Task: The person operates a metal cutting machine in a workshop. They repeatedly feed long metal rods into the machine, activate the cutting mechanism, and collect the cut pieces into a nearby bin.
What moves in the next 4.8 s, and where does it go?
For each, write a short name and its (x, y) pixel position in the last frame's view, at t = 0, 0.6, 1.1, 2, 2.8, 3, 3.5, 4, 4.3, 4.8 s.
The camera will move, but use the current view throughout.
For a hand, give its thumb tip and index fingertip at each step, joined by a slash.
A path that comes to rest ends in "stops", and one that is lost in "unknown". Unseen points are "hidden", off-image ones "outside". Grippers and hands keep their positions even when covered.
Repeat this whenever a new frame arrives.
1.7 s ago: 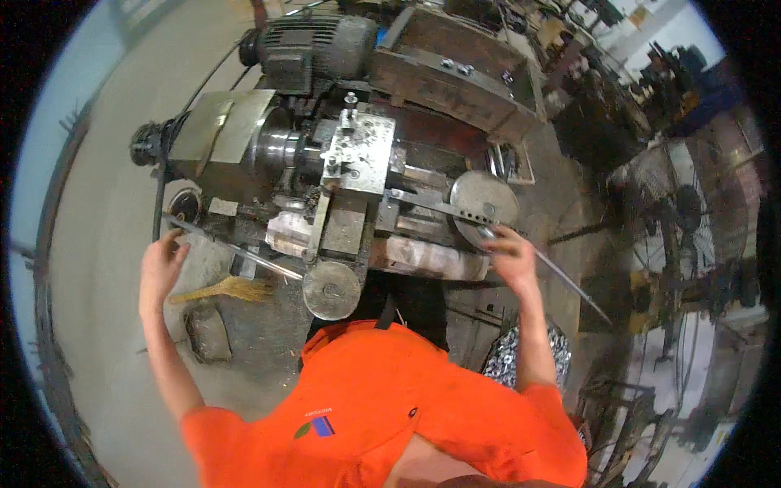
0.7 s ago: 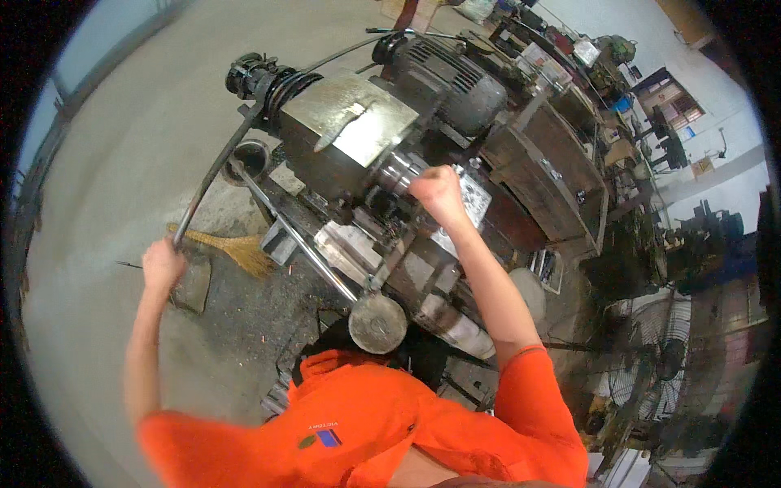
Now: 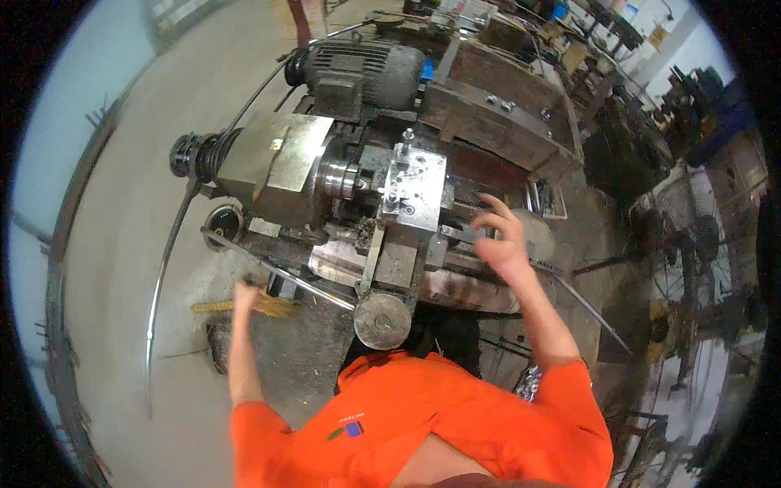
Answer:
long curved steel clamping lever: (165, 262) (165, 262) (165, 262) (165, 262) (165, 262) (165, 262) (174, 261) (179, 253) (196, 244) (199, 226)
steel feed lever on round disc: (589, 309) (582, 314) (533, 345) (587, 314) (595, 315) stops
small shiny metal fitting: (365, 182) (365, 182) (365, 182) (365, 182) (365, 182) (365, 182) hidden hidden hidden (506, 106)
left hand: (259, 282)/(253, 282) (238, 246)/(238, 248) (249, 239)/(247, 238) (253, 235)/(254, 243) (282, 288)/(272, 284) (275, 288)/(266, 283) (176, 304)/(164, 309) (186, 308)/(176, 320) (206, 315)/(196, 321) (205, 286)/(200, 285)
right hand: (481, 240)/(477, 227) (579, 330)/(588, 322) (520, 376)/(530, 371) (581, 321)/(594, 308) (521, 328)/(524, 315) (521, 285)/(521, 269) (372, 198)/(373, 191) (363, 207)/(363, 196) (368, 205)/(371, 195) (517, 119)/(517, 107)

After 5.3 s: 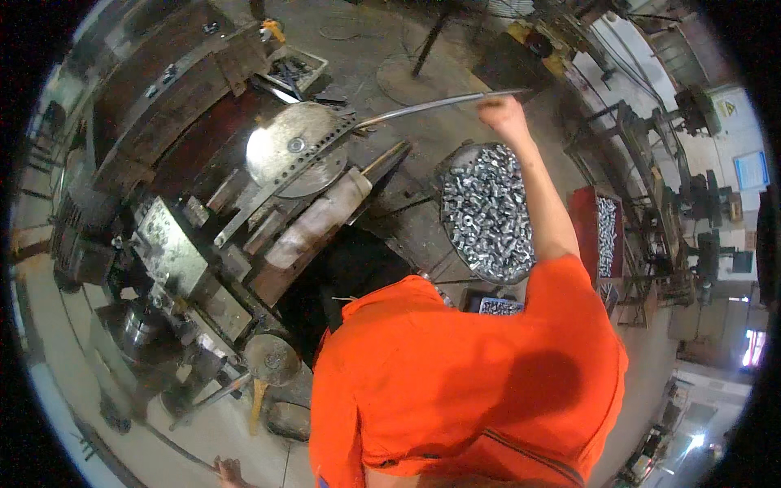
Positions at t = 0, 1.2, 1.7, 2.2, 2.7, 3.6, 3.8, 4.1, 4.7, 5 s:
long curved steel clamping lever: (171, 443) (183, 446) (196, 450) (196, 448) (197, 471) stops
steel feed lever on round disc: (439, 104) (439, 104) (439, 104) (439, 104) (434, 105) (427, 106) (430, 116) (424, 173) (408, 201) (426, 151)
sliding steel tool block: (171, 246) (171, 246) (171, 246) (171, 246) (171, 246) (171, 246) (171, 251) (180, 244) (173, 248) (163, 260)
small shiny metal fitting: hidden (475, 124) (149, 300) (144, 301) (148, 299) (156, 295) stops
left hand: (213, 453)/(215, 453) (222, 460)/(222, 459) (250, 465)/(251, 472) (251, 466)/(255, 473) outside (228, 393)/(223, 395) (197, 422)/(202, 418) (185, 409)/(190, 406) (187, 403)/(190, 401) (187, 401)/(196, 402)
right hand: (482, 117)/(479, 107) (483, 124)/(479, 130) (170, 297)/(164, 291) (154, 303)/(152, 298) (153, 304)/(157, 288) (420, 103)/(419, 90) (447, 126)/(447, 112) (447, 192)/(452, 177) (433, 231)/(435, 218) (450, 162)/(451, 146)

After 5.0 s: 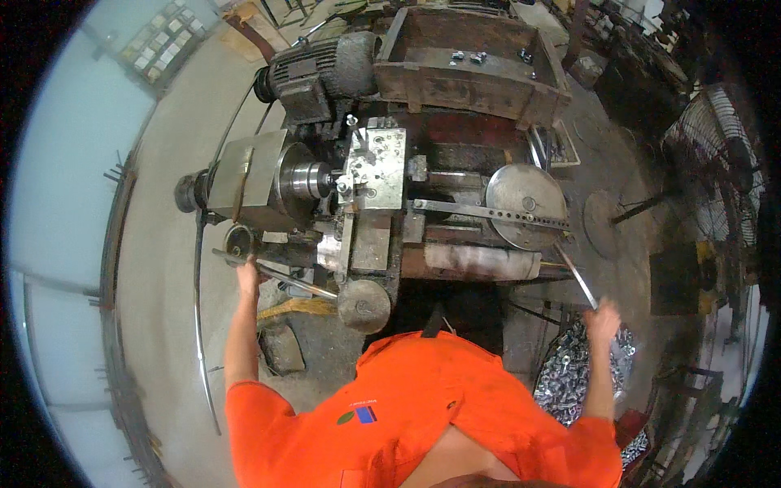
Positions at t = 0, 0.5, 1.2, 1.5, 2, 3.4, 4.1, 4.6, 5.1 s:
long curved steel clamping lever: (198, 293) (198, 293) (198, 293) (198, 293) (198, 278) (205, 277) (215, 259) (213, 280) (207, 334)
steel feed lever on round disc: (586, 290) (624, 271) stops
small shiny metal fitting: hidden hidden hidden hidden hidden hidden hidden (599, 309) (410, 244)
left hand: (254, 252)/(258, 260) (281, 278)/(277, 282) (301, 285)/(294, 285) (224, 281)/(220, 276) (194, 316)/(203, 331) (217, 310)/(216, 305) (221, 299)/(219, 294) (229, 301)/(219, 288) (386, 250)/(405, 268)
right hand: (591, 313)/(601, 303) (571, 283)/(586, 259) (522, 238)/(521, 219) (358, 187)/(352, 172) (328, 196)/(329, 185) (533, 140)/(532, 118) (587, 322)/(592, 320) (598, 313)/(596, 309) (412, 289)/(395, 275)

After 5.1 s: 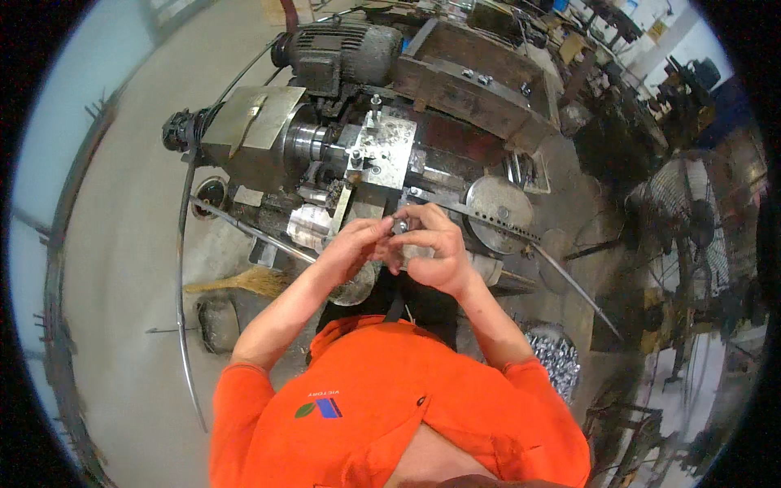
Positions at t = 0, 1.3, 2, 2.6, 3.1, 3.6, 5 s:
long curved steel clamping lever: (179, 274) (182, 235) (161, 233) stops
steel feed lever on round disc: (577, 288) hidden hidden (572, 284) (525, 309) (509, 312) (581, 287)
small shiny metal fitting: (400, 226) hidden (339, 147) stops
left hand: (390, 220)/(401, 242) (182, 294)/(176, 300) (226, 250)/(216, 246) (242, 246)/(235, 241) (227, 209)/(228, 211) (225, 211)/(225, 217) (261, 261)/(252, 258)
right hand: (409, 261)/(396, 244) (335, 151)/(345, 147) (398, 171)/(391, 162) (565, 296)/(576, 278) (518, 348)/(531, 341) (497, 353)/(505, 349) (505, 277)/(508, 262)

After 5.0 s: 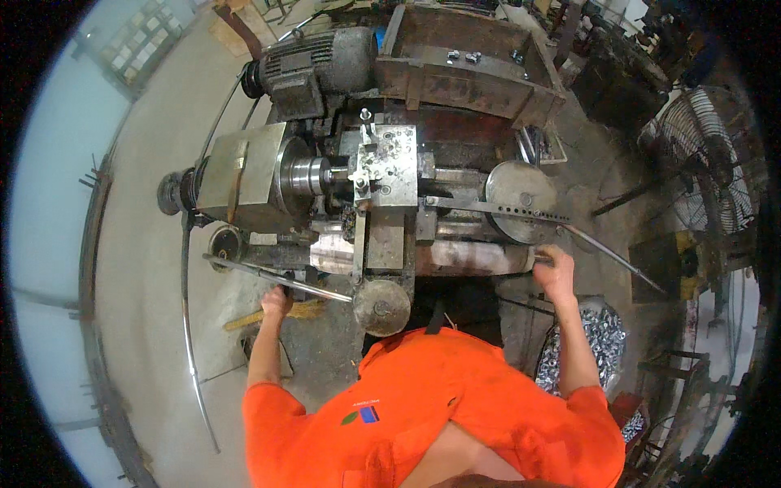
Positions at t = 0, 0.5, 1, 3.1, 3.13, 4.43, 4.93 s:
long curved steel clamping lever: (185, 299) (184, 298) (173, 296) (198, 270) (193, 276) (204, 343) (207, 329)
small shiny metal fitting: hidden hidden hidden hidden hidden (390, 234) (339, 167)
left hand: (291, 295)/(281, 294) (191, 315)/(180, 309) (178, 333)/(177, 341) (205, 315)/(210, 314) (207, 315)/(212, 315) (389, 254)/(381, 271) (218, 352)/(208, 346)
right hand: (538, 263)/(537, 247) (352, 186)/(349, 176) (332, 198)/(334, 185) (574, 302)/(577, 298) (574, 302)/(578, 296) (413, 276)/(391, 263) (344, 184)/(347, 176)

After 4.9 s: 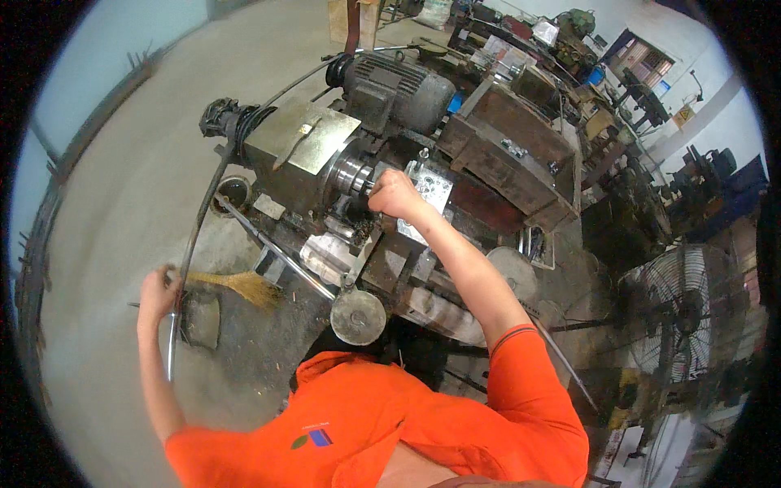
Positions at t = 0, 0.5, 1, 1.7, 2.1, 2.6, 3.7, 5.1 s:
long curved steel clamping lever: (190, 250) (197, 216) (162, 197) (183, 218) (183, 218) (183, 218) (183, 218) (186, 204)
steel feed lever on round disc: (565, 361) (565, 361) (565, 361) (569, 364) (538, 368) (497, 373) (556, 360) (556, 360)
sliding steel tool block: (427, 195) (427, 195) (427, 195) (427, 195) (418, 204) (405, 199) (412, 198) (412, 198)
left hand: (180, 280)/(173, 269) (185, 286)/(176, 290) (142, 238)/(138, 234) (250, 260)/(248, 252) (232, 209)/(233, 219) (244, 210)/(244, 218) (230, 231)/(232, 241) (151, 243)/(149, 260)
right hand: (377, 200)/(381, 195) (373, 193)/(382, 193) (381, 190)/(384, 188) (540, 344)/(551, 331) (530, 381)/(540, 382) (480, 402)/(486, 402) (524, 355)/(548, 341) (354, 205)/(358, 196)

